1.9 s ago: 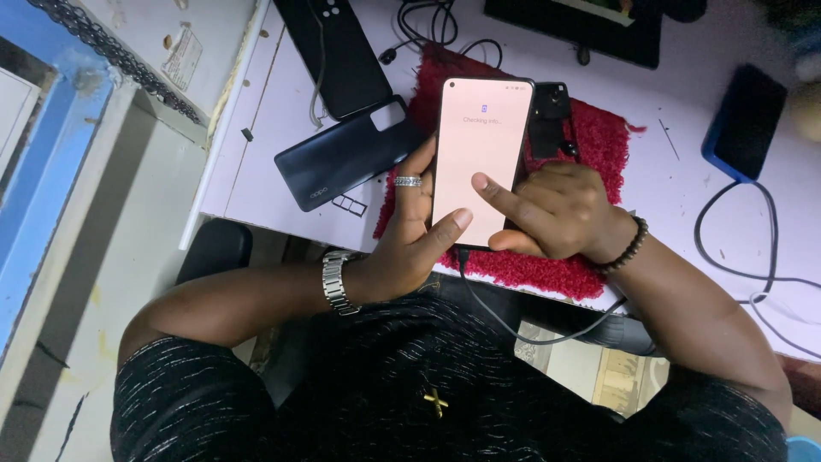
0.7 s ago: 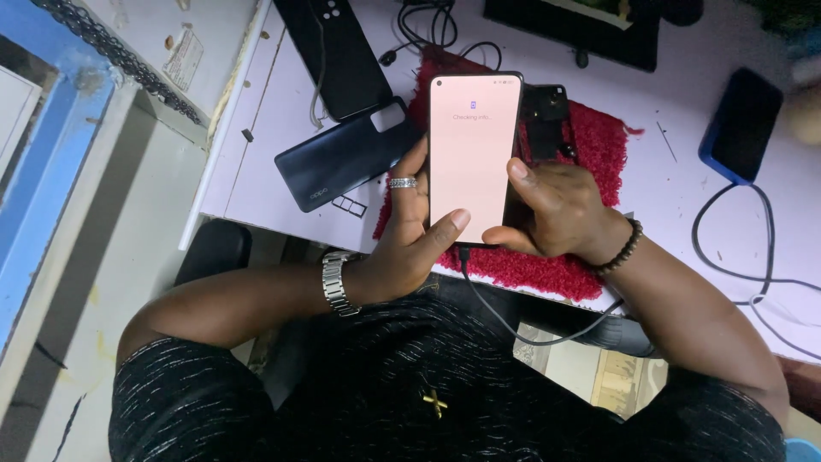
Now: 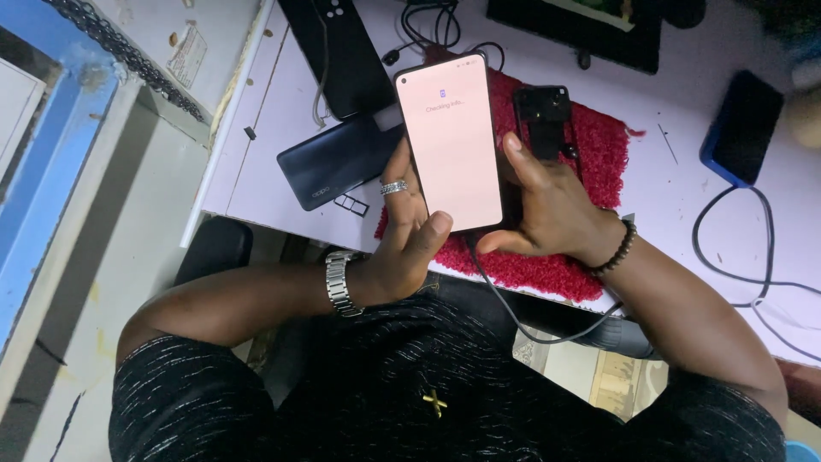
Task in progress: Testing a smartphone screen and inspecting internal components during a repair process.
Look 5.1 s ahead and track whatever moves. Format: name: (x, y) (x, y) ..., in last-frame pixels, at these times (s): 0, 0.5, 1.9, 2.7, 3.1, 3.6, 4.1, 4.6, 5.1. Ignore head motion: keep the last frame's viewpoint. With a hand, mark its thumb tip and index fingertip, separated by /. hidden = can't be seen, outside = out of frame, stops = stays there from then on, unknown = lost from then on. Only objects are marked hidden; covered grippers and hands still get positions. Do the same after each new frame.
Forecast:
smartphone with open back: (450, 144) (445, 144) (475, 225) (443, 245) stops
black charging cable: (549, 341) (549, 341) (659, 296) (550, 347) stops
left hand: (449, 221)/(408, 132) (430, 228)/(402, 129) (386, 221)/(370, 174) (423, 258)/(399, 230) (425, 274)/(402, 206) (428, 265)/(404, 184) stops
right hand: (481, 249)/(505, 144) (469, 242)/(512, 109) (508, 255)/(498, 226) (434, 307)/(450, 255) (456, 233)/(459, 222) (444, 217)/(439, 209) (442, 215)/(437, 212) (441, 214)/(437, 212) (445, 212)/(444, 210)

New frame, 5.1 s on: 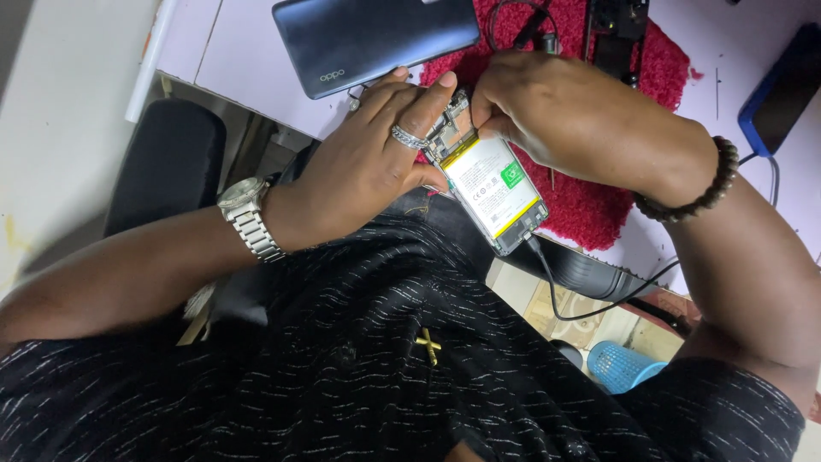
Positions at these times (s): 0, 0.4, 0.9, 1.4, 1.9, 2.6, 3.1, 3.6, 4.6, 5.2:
phone motherboard: (454, 123) (456, 123) (455, 122) (447, 132) (445, 138) (441, 144) (458, 125) (462, 123) (497, 95) (473, 124)
right hand: (490, 133)/(489, 130) (493, 138)/(491, 130) (477, 146)/(474, 142) (486, 129)/(482, 139) (466, 160)/(464, 154) (460, 157)/(463, 150) (482, 119)/(485, 116) (476, 97)/(479, 87) (515, 69)/(526, 43) (491, 102)/(502, 83)

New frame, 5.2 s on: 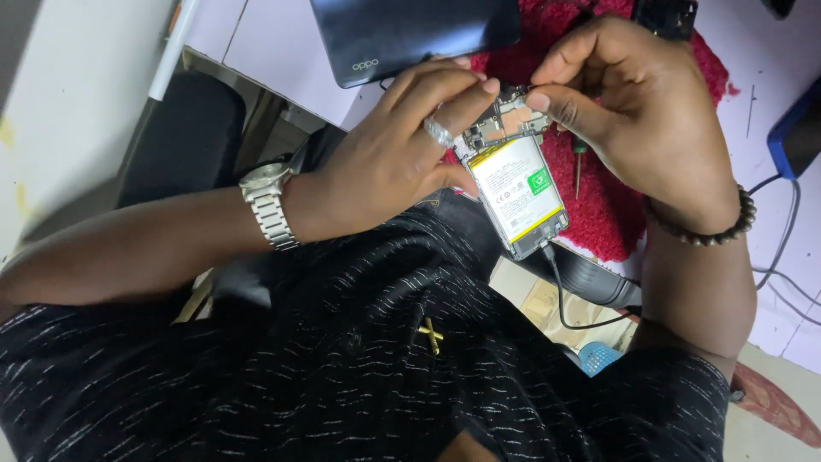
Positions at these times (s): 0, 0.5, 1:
phone motherboard: (507, 121) (495, 91) (489, 92)
left hand: (476, 187)/(493, 84) (460, 93)/(464, 72) (453, 98)/(457, 78)
right hand: (529, 100)/(543, 81) (542, 77)/(546, 76) (521, 99)/(537, 97)

